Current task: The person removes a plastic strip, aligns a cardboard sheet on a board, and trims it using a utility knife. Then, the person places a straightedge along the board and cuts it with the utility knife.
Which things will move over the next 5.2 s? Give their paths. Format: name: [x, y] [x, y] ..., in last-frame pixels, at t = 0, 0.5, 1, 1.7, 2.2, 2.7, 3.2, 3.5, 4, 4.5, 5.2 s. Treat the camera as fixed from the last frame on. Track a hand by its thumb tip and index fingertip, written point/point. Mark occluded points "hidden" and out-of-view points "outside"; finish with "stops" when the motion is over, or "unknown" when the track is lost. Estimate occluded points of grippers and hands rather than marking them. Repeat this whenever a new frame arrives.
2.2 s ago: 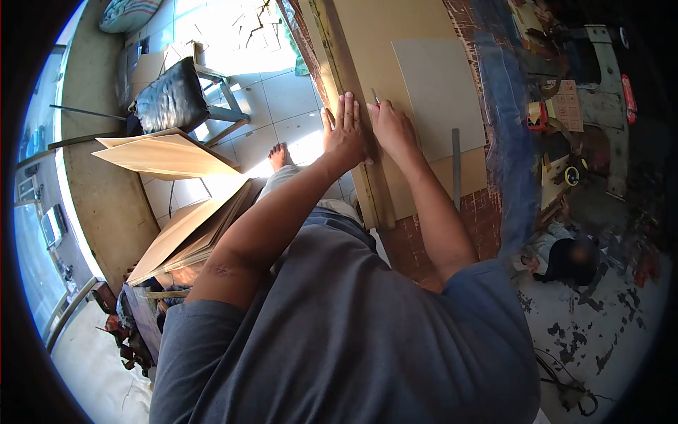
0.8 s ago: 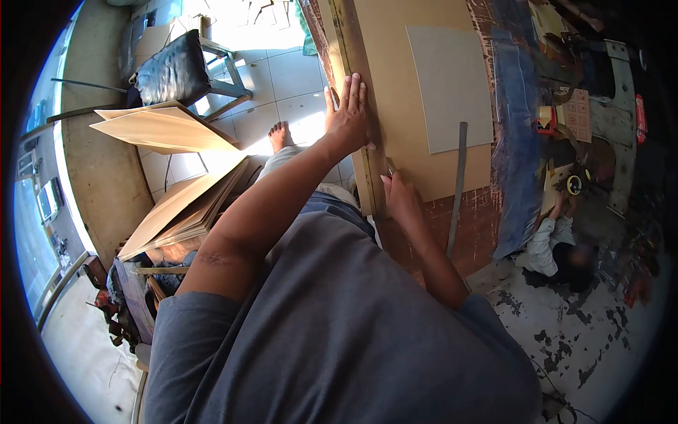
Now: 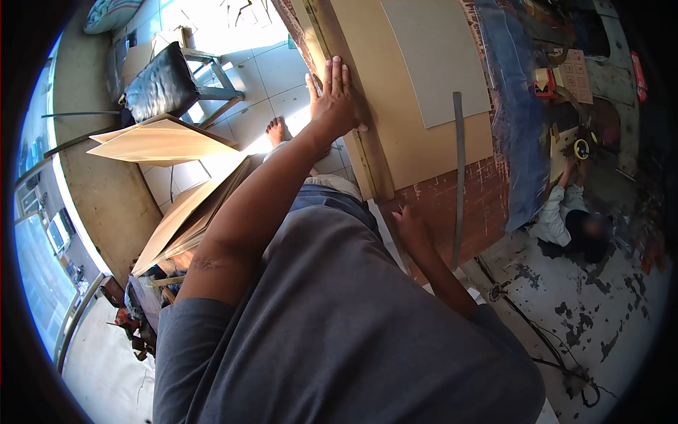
long wooden straightedge: hidden [342, 75] [342, 73] [339, 59] [324, 32] [321, 26] [323, 18] [323, 17] [321, 15] [312, 12] [314, 7]
red utility knife: [402, 210] [418, 198] [403, 198] [396, 191] [386, 137] [384, 126] [390, 128] stops
right hand: [396, 213]/[405, 213] [407, 205]/[410, 211] [383, 198]/[401, 185] [378, 194]/[402, 180] [371, 131]/[387, 134] [367, 121]/[381, 126] [372, 122]/[383, 128] stops

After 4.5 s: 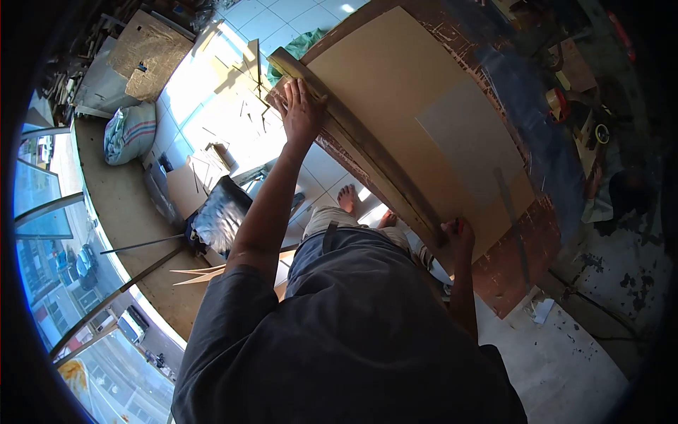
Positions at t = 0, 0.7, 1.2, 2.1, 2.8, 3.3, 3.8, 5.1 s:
red utility knife: [458, 224] [458, 224] [459, 224] [443, 236] [435, 239] stops
right hand: [443, 225]/[450, 225] [444, 224]/[450, 227] [444, 225]/[450, 226] [438, 231]/[449, 224] [430, 240]/[444, 224] [432, 241]/[444, 223] [432, 242]/[443, 224] [428, 236]/[442, 226]

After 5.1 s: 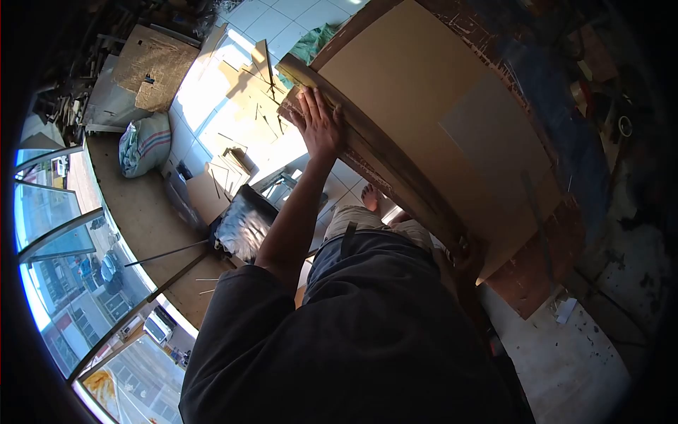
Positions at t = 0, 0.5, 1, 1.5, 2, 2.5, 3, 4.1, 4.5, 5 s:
long wooden straightedge: [381, 154] [384, 152] [381, 150] [381, 149] [388, 156] [398, 164] [398, 166] [395, 163] [391, 161] [388, 162]
left hand: [339, 106]/[314, 89] [337, 106]/[313, 89] [339, 106]/[315, 88] [338, 105]/[315, 88] [360, 121]/[316, 85] [358, 124]/[314, 82] stops

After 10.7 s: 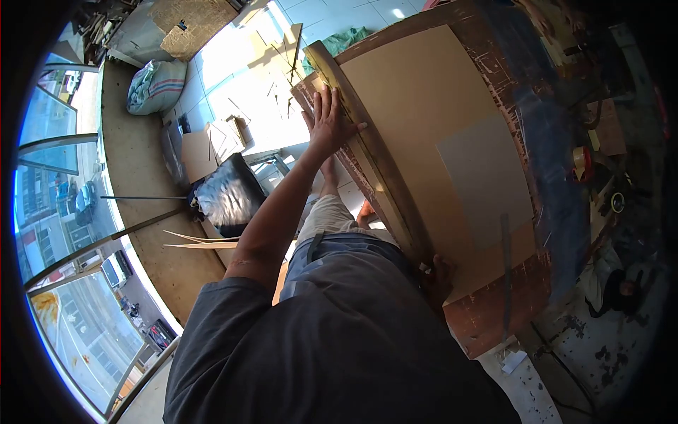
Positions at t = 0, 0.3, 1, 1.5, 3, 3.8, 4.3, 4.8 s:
long wooden straightedge: [375, 155] [373, 155] [376, 162] [381, 167] [385, 168] [380, 167] [377, 155] [370, 142]
red utility knife: [427, 270] [427, 269] [424, 267] [422, 266] [426, 270] [430, 272] [436, 198] [358, 77]
right hand: [419, 270]/[437, 256] [422, 270]/[436, 256] [422, 268]/[437, 257] [419, 268]/[434, 256] [418, 269]/[435, 256] [421, 267]/[438, 257] [430, 201]/[436, 198] [350, 81]/[367, 88]

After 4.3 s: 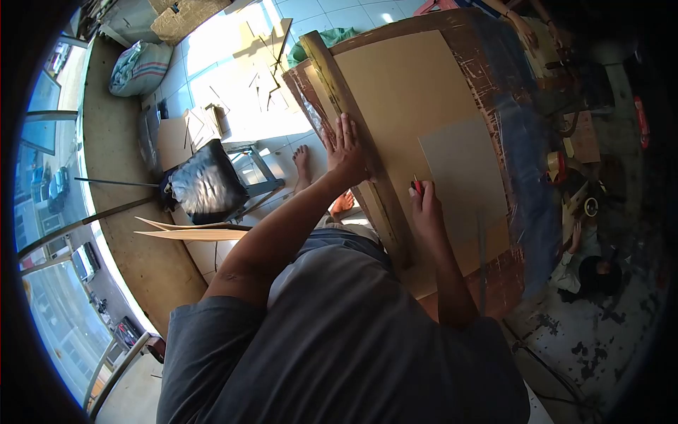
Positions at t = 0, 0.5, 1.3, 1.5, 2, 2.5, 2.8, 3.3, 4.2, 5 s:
long wooden straightedge: [362, 143] [356, 131] [351, 126] [352, 125] [357, 137] [363, 151] [365, 151] [369, 159] [369, 159] [361, 156]
red utility knife: [417, 187] [350, 69] [348, 85] [366, 119] [410, 224] [427, 281] [431, 260] [421, 265] [411, 271] [410, 269]
left hand: [374, 181]/[350, 122] [374, 177]/[349, 123] [369, 163]/[350, 124] [373, 174]/[349, 122] stops
right hand: [412, 189]/[418, 187] [343, 71]/[357, 79] [345, 89]/[356, 95] [360, 124]/[372, 128] [405, 232]/[415, 234] [425, 286]/[433, 287] [417, 268]/[426, 267] [408, 263]/[422, 258] [406, 272]/[419, 257] [406, 272]/[418, 257]

